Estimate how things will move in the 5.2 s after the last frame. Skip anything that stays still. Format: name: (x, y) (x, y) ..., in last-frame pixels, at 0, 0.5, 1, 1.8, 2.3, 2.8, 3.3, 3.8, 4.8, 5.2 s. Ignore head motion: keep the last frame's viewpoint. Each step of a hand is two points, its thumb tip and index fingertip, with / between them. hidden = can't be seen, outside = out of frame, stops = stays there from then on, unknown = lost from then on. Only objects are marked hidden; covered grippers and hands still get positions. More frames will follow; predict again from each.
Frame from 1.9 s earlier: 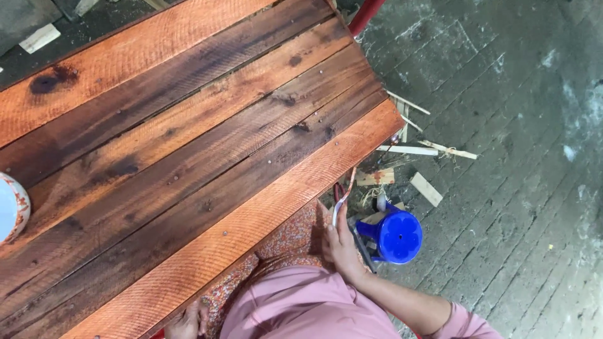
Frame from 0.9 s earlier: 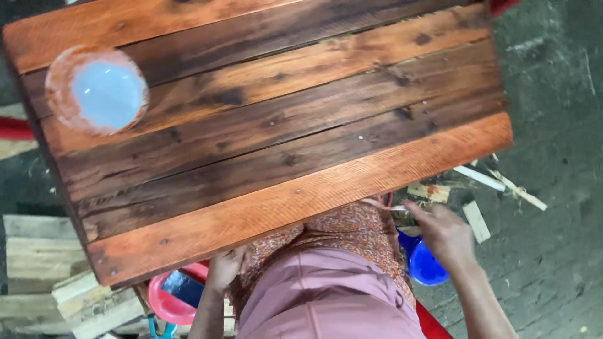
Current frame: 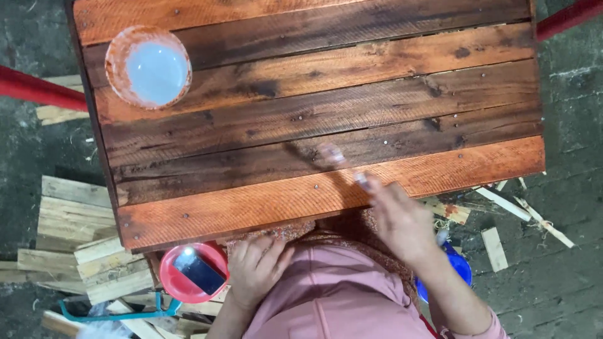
stained white toothbrush: (356, 175) (374, 181) (340, 194) (362, 192) (369, 161) (365, 151) (367, 156) (362, 168) (396, 168) (312, 187)
left hand: (294, 248)/(282, 241) (300, 220)/(295, 188) (306, 215)/(297, 190) (311, 213)/(298, 188) (305, 193)/(291, 168) (305, 189)/(290, 164) (299, 195)/(290, 166) (306, 208)/(298, 185) (288, 244)/(283, 241) (311, 235)/(305, 211)
right hand: (380, 193)/(367, 174) (387, 204)/(384, 184) (360, 214)/(352, 196) (371, 188)/(369, 185) (372, 161)/(368, 154) (371, 156)/(367, 149) (371, 163)/(370, 154) (365, 182)/(364, 165) (407, 191)/(407, 168) (336, 214)/(326, 184)

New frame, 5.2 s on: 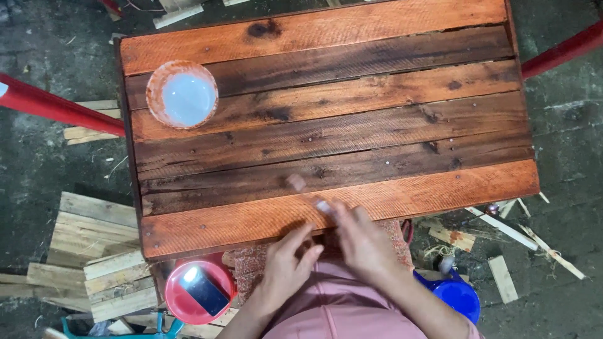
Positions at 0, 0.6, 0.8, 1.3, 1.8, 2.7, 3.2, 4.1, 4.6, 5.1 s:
stained white toothbrush: (319, 202) (311, 200) (291, 190) (284, 216) (227, 235) (116, 218) (118, 191) (251, 161) (261, 172) (239, 191)
left hand: (319, 246)/(314, 224) (300, 222)/(304, 179) (277, 217)/(281, 192) (276, 248)/(277, 219) (215, 246)/(225, 219) (104, 220)/(39, 237) (111, 219)/(121, 206) (241, 184)/(245, 159) (256, 204)/(264, 162) (230, 197)/(236, 210)
right hand: (342, 228)/(333, 200) (367, 264)/(352, 252) (388, 264)/(380, 250) (339, 245)/(328, 236) (342, 236)/(337, 233) (340, 233)/(339, 231) (344, 233)/(343, 231) (340, 235)/(340, 236) (336, 237)/(342, 242) (338, 238)/(338, 240)

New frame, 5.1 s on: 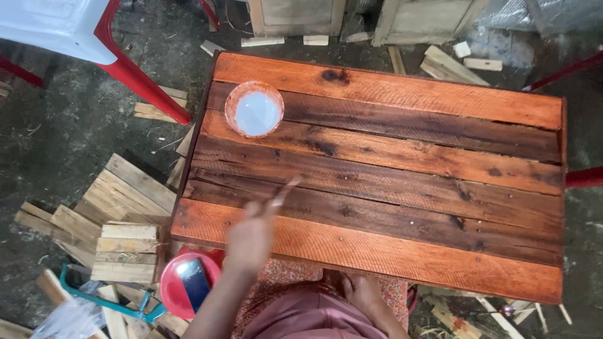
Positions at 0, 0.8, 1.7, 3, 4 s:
stained white toothbrush: (277, 202) (244, 206) (230, 230) (254, 255) (219, 234)
left hand: (269, 204)/(268, 218) (236, 215)/(238, 230) (212, 250)/(213, 236) (225, 274)/(240, 261) (199, 247)/(206, 228)

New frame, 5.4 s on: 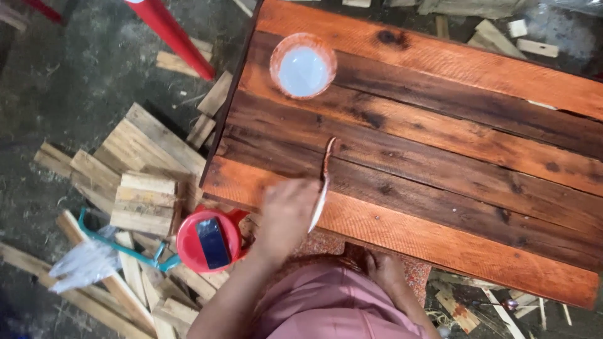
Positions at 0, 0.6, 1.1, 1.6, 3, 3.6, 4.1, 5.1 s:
stained white toothbrush: (324, 185) (342, 188) (342, 188) (342, 188) (330, 178) (319, 181) (343, 193) (318, 142)
black smartphone: (213, 243) (210, 227) (212, 224) (223, 224) (228, 240) stops
left hand: (305, 197)/(318, 185) (231, 237)/(199, 241) (227, 239)/(203, 237) (236, 242)/(212, 231) (325, 219)/(322, 195) (305, 207)/(305, 197) (329, 227)/(338, 196) (317, 162)/(312, 153)
right hand: (367, 255)/(366, 257) (378, 259)/(386, 271) (375, 255)/(382, 267) (373, 253)/(379, 264) (368, 255)/(369, 260) (364, 253)/(368, 263) stops

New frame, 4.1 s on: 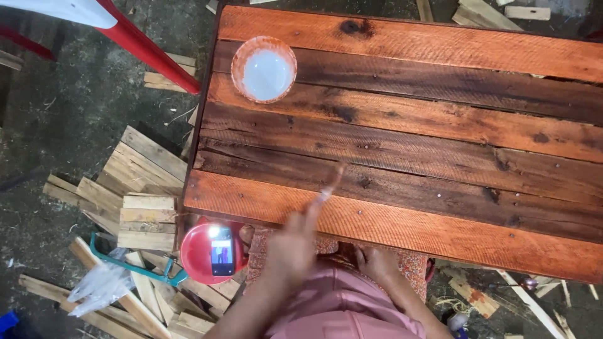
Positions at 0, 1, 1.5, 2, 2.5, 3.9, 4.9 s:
stained white toothbrush: (325, 194) (293, 146) (369, 154) (196, 142) (229, 164) (366, 253) (511, 261)
left hand: (306, 231)/(312, 199) (283, 168)/(281, 159) (337, 185)/(363, 156) (191, 167)/(187, 152) (213, 197)/(216, 171) (355, 288)/(367, 251) (359, 253)/(357, 253)
right hand: (358, 249)/(364, 262) (357, 248)/(360, 261) (358, 250)/(360, 255) (357, 248)/(357, 247) (359, 247)/(361, 254) (377, 277)/(368, 248) (528, 302)/(541, 273)

